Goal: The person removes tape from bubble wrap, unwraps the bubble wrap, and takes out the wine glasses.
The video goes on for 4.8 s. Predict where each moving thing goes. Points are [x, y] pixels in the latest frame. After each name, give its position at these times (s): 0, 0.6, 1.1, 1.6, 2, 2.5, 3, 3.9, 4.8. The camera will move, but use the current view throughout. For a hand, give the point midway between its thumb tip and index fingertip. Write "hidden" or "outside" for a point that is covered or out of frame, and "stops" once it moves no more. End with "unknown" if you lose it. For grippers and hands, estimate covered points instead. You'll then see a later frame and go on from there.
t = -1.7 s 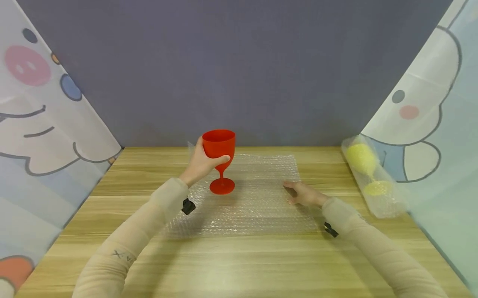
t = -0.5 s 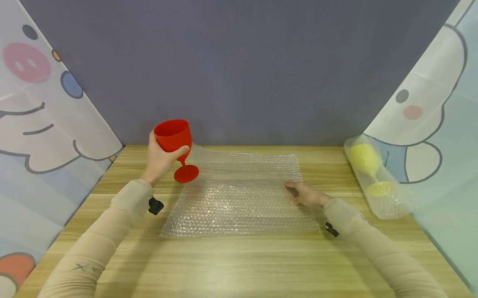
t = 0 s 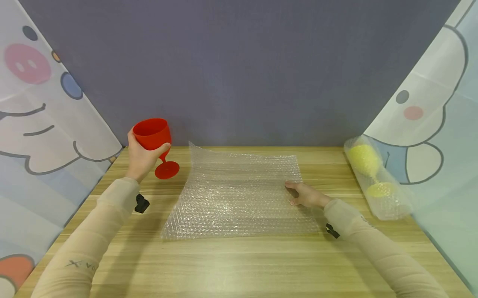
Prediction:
red plastic wine glass: [155, 142] [137, 142] [128, 140] [124, 143] [124, 146] stops
left hand: [148, 132] [126, 131] [117, 130] [111, 133] [111, 137] [110, 140] [109, 140] unknown

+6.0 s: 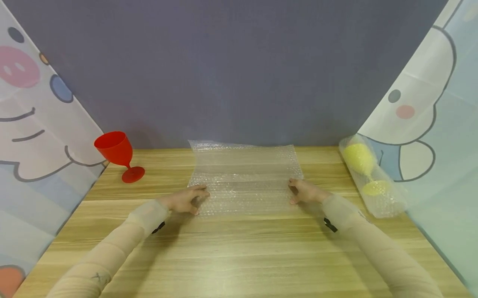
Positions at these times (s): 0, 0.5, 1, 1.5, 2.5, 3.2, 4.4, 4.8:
yellow plastic wine glass: [364, 166] [364, 166] [364, 166] [364, 166] [364, 166] hidden [358, 165] [352, 160]
clear bubble wrap sheet: [370, 176] [370, 176] [370, 176] [370, 176] [370, 176] hidden [364, 176] [358, 173]
left hand: [202, 208] [201, 201] [202, 198] [202, 199] [217, 198] [218, 203] [216, 206] [216, 207]
right hand: [291, 196] [289, 190] [288, 188] [288, 188] [388, 162] unknown

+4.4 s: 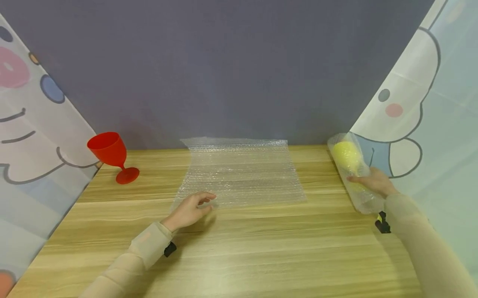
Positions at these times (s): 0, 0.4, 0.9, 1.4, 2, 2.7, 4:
yellow plastic wine glass: [350, 162] [344, 158] [326, 152] [301, 150] [263, 169] [252, 177] [244, 179]
clear bubble wrap sheet: [356, 174] [350, 171] [332, 164] [307, 163] [270, 183] [258, 191] [247, 194]
left hand: [212, 205] [211, 206] [211, 205] [216, 203] [238, 190] [249, 189] [238, 191]
right hand: [366, 174] [358, 172] [339, 160] [313, 160] [276, 179] [261, 191] [248, 196]

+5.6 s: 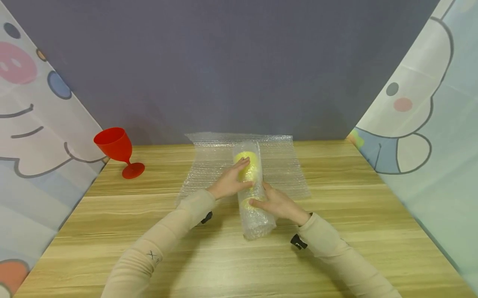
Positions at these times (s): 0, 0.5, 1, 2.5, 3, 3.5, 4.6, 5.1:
right hand: [255, 191] [258, 180] [254, 178] [255, 180] [256, 181] [255, 182] [257, 180] [258, 180]

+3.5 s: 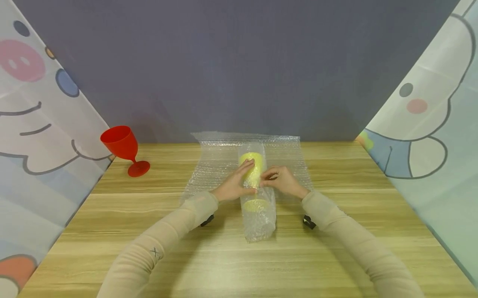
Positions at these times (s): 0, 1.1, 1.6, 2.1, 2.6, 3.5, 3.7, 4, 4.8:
right hand: [260, 184] [262, 182] [263, 182] [264, 181] [265, 181] [266, 181] [267, 182] [268, 181] [283, 185]

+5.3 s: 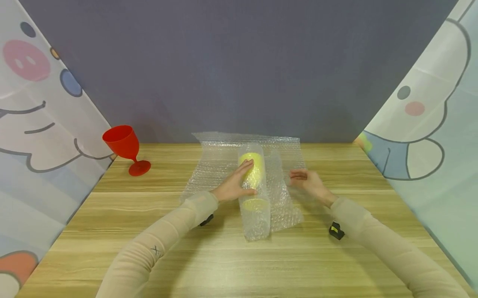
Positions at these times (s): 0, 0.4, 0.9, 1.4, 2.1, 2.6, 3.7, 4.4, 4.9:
yellow plastic wine glass: [252, 175] [252, 175] [252, 174] [249, 174] [248, 174] [242, 175] [224, 175] stops
clear bubble wrap sheet: [261, 191] [261, 191] [261, 191] [261, 192] [261, 191] [257, 191] [248, 191] [244, 190] [239, 189]
right hand: [292, 178] [278, 172] [271, 189] [272, 196] stops

